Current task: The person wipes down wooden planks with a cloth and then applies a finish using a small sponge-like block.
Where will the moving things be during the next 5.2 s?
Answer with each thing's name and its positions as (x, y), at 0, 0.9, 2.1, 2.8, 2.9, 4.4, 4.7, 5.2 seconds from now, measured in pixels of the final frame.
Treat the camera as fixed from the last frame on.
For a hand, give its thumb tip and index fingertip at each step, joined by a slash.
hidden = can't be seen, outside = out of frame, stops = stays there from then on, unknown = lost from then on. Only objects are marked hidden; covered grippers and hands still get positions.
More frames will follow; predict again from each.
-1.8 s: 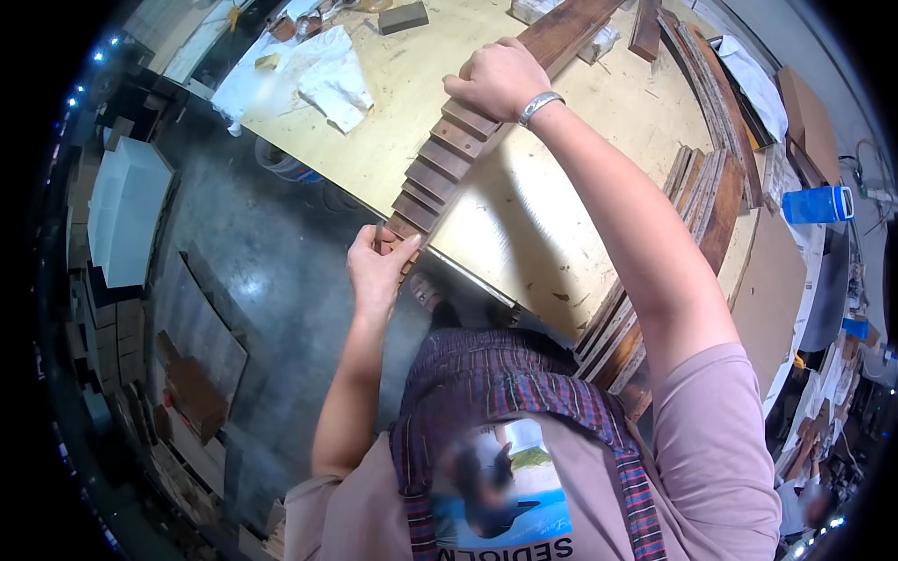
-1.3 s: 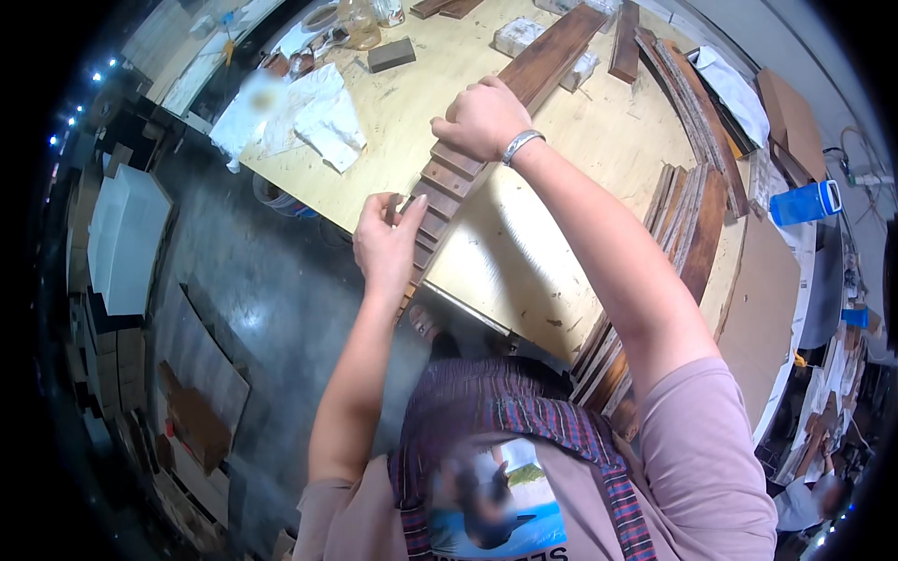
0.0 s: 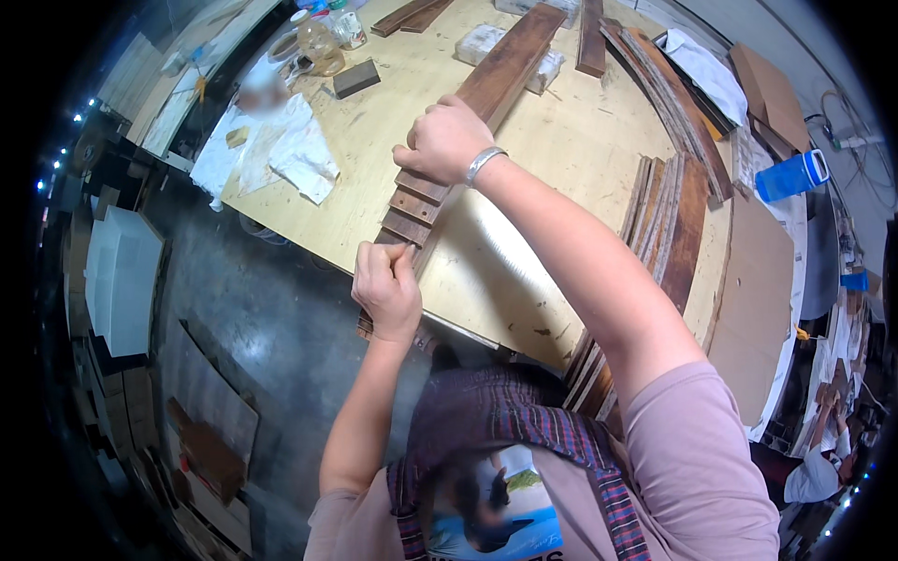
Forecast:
small flat metal scraper blade: hidden hidden hidden (378, 248) (377, 248) (393, 200) (395, 203) (418, 232)
left hand: (407, 248)/(400, 253) (416, 255)/(411, 261) (415, 252)/(409, 259) (383, 256)/(377, 263) (383, 255)/(377, 262) (383, 210)/(383, 201) (389, 216)/(390, 207) (404, 237)/(406, 228)
right hand: (402, 148)/(434, 160) (402, 149)/(433, 156) (405, 146)/(437, 156) (403, 145)/(435, 155) (403, 145)/(435, 155) (416, 134)/(441, 142) stops

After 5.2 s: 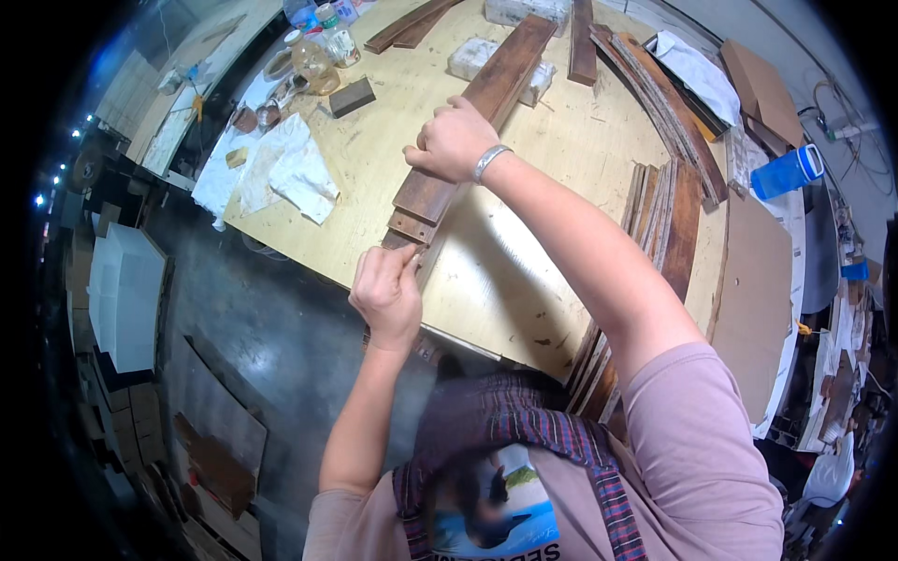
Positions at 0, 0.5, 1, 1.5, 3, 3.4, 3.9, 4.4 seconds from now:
small flat metal scraper blade: (418, 251) (391, 204) (425, 229) (388, 223) (407, 240) (387, 246) (393, 237) (384, 237)
left hand: (404, 257)/(406, 248) (381, 214)/(383, 206) (418, 233)/(419, 224) (415, 222)/(391, 223) (408, 247)/(406, 243) (405, 237)/(390, 247) (410, 234)/(399, 245) (408, 236)/(399, 247)

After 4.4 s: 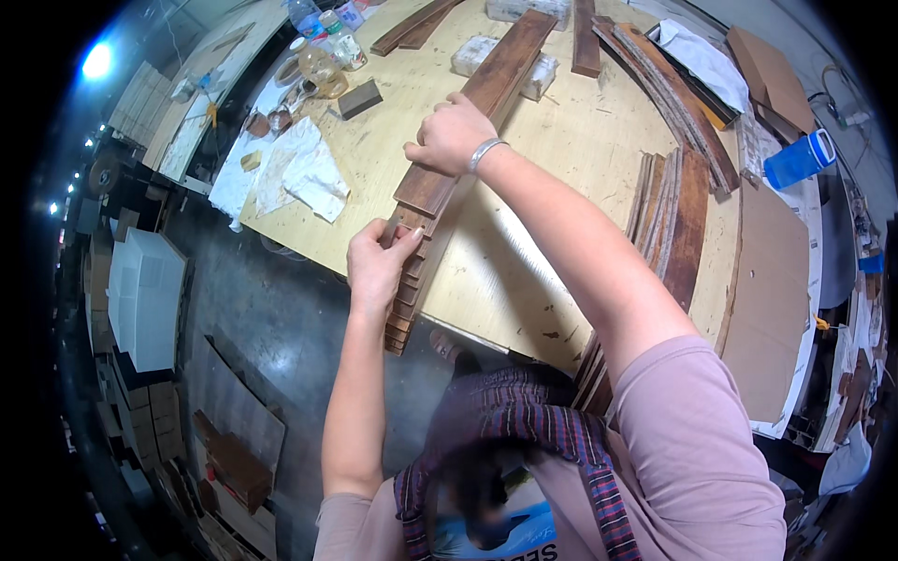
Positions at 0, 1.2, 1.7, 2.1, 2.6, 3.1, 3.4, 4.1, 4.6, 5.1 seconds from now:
small flat metal scraper blade: (391, 233) (407, 231) (413, 229) (414, 231) (412, 227) (414, 233) (409, 225) (353, 297) (304, 201) (304, 201)
left hand: (414, 231)/(406, 242) (405, 230)/(403, 230) (405, 229)/(402, 231) (407, 233)/(404, 231) (404, 230)/(401, 232) (408, 237)/(406, 235) (401, 232)/(398, 230) (364, 291)/(368, 291) (308, 199)/(302, 191) (257, 170)/(254, 157)
right hand: (411, 145)/(442, 155) (411, 151)/(438, 154) (412, 149)/(439, 153) (411, 150)/(439, 151) (412, 149)/(439, 153) (412, 151)/(440, 154) (412, 150)/(439, 153) (416, 144)/(448, 152) (436, 152)/(460, 155) (455, 153)/(464, 156)

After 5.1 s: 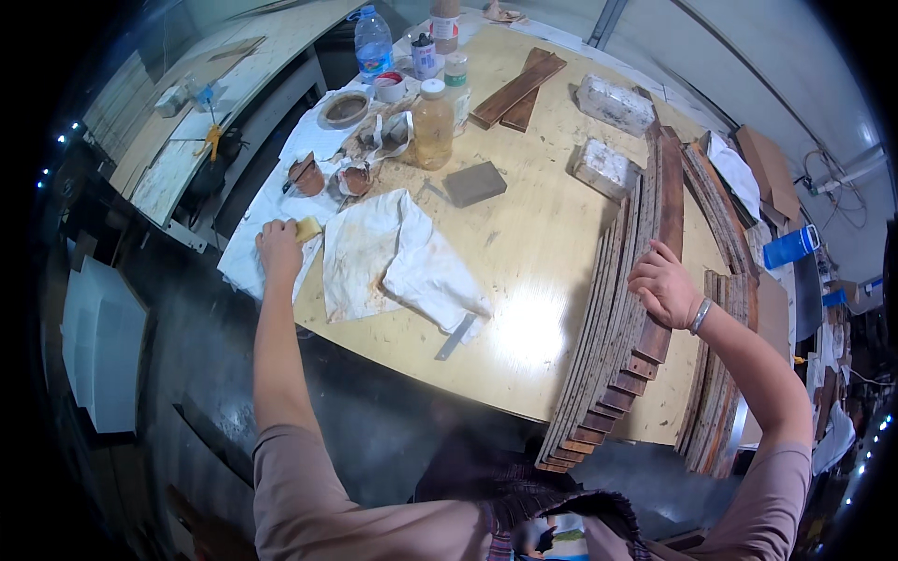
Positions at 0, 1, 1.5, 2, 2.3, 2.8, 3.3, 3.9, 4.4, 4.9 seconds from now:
staggered stack of dark wooden planks: (634, 292) (633, 305) (645, 306) (646, 301) (640, 299) stops
small yellow sponge block: (305, 230) (358, 413) (559, 395) (679, 363) (678, 368) (599, 363) (667, 393) (653, 415) (623, 391) (647, 417)
stained white cloth: (396, 258) (448, 216) stops
left hand: (294, 242)/(290, 224) (367, 423)/(358, 408) (529, 412)/(505, 369) (628, 375)/(656, 344) (615, 375)/(651, 347) (543, 375)/(563, 341) (628, 401)/(636, 377) (618, 425)/(626, 405) (582, 399)/(583, 374) (591, 428)/(616, 406)
right hand: (641, 294)/(635, 292) (477, 185)/(486, 159) (613, 261)/(614, 251) (616, 271)/(617, 277) (612, 270)/(609, 268) (614, 268)/(614, 273) (610, 270)/(607, 269) (614, 266)/(614, 269) (609, 269)/(605, 271) (611, 273)/(608, 272)

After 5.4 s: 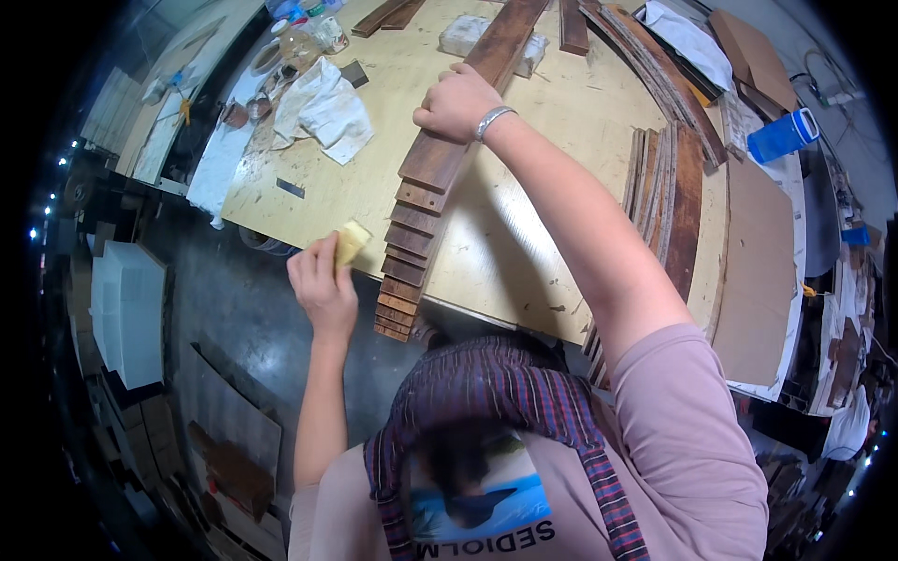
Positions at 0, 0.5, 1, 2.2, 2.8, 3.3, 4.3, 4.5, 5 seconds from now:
staggered stack of dark wooden planks: (446, 140) (452, 137) (453, 137) (450, 141) (446, 144) (434, 165) (451, 161) stops
small yellow sponge block: (349, 243) (410, 271) (368, 279) (393, 318) (345, 315) (424, 335) (394, 329) (399, 340) (387, 323)
left hand: (348, 267)/(346, 236) (387, 279)/(384, 253) (367, 294)/(357, 268) (392, 339)/(381, 317) (361, 327)/(341, 313) (426, 349)/(406, 326) (405, 349)/(388, 332) (405, 356)/(390, 340) (386, 342)/(372, 322)
right hand: (423, 113)/(444, 117) (429, 109)/(450, 117) (429, 106)/(452, 115) (430, 108)/(448, 115) (430, 108)/(449, 109) (392, 135)/(420, 137) (416, 133)/(439, 131) stops

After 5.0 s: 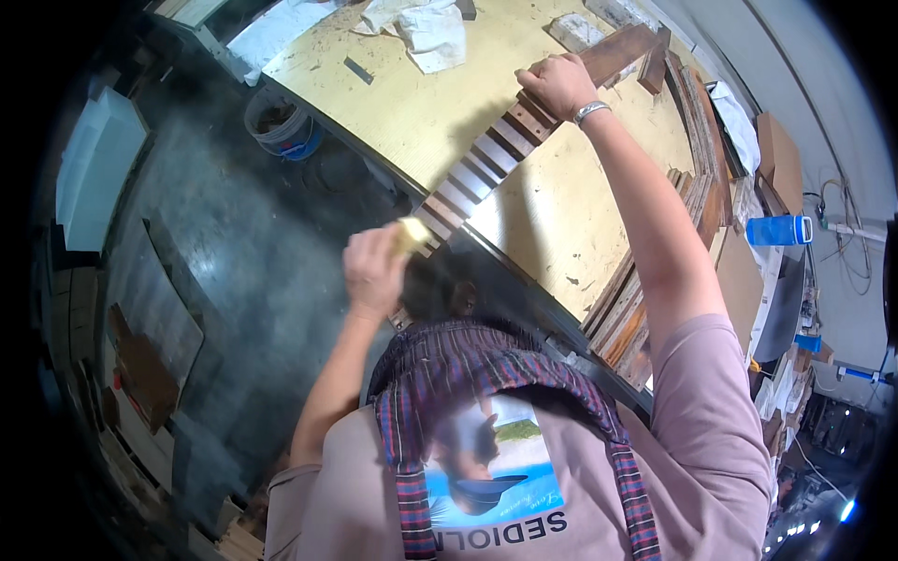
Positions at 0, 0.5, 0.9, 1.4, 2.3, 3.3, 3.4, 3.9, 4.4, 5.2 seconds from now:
small yellow sponge block: (408, 236) (403, 208) (456, 231) (490, 224) (504, 164) (502, 89) (523, 104) (492, 100) (520, 139) (440, 206)
left hand: (397, 256)/(394, 229) (393, 222)/(386, 193) (451, 235)/(451, 206) (481, 233)/(495, 192) (467, 167)/(510, 152) (479, 108)/(515, 82) (494, 111)/(530, 89) (495, 115)/(494, 94) (516, 145)/(522, 117) (433, 211)/(430, 186)

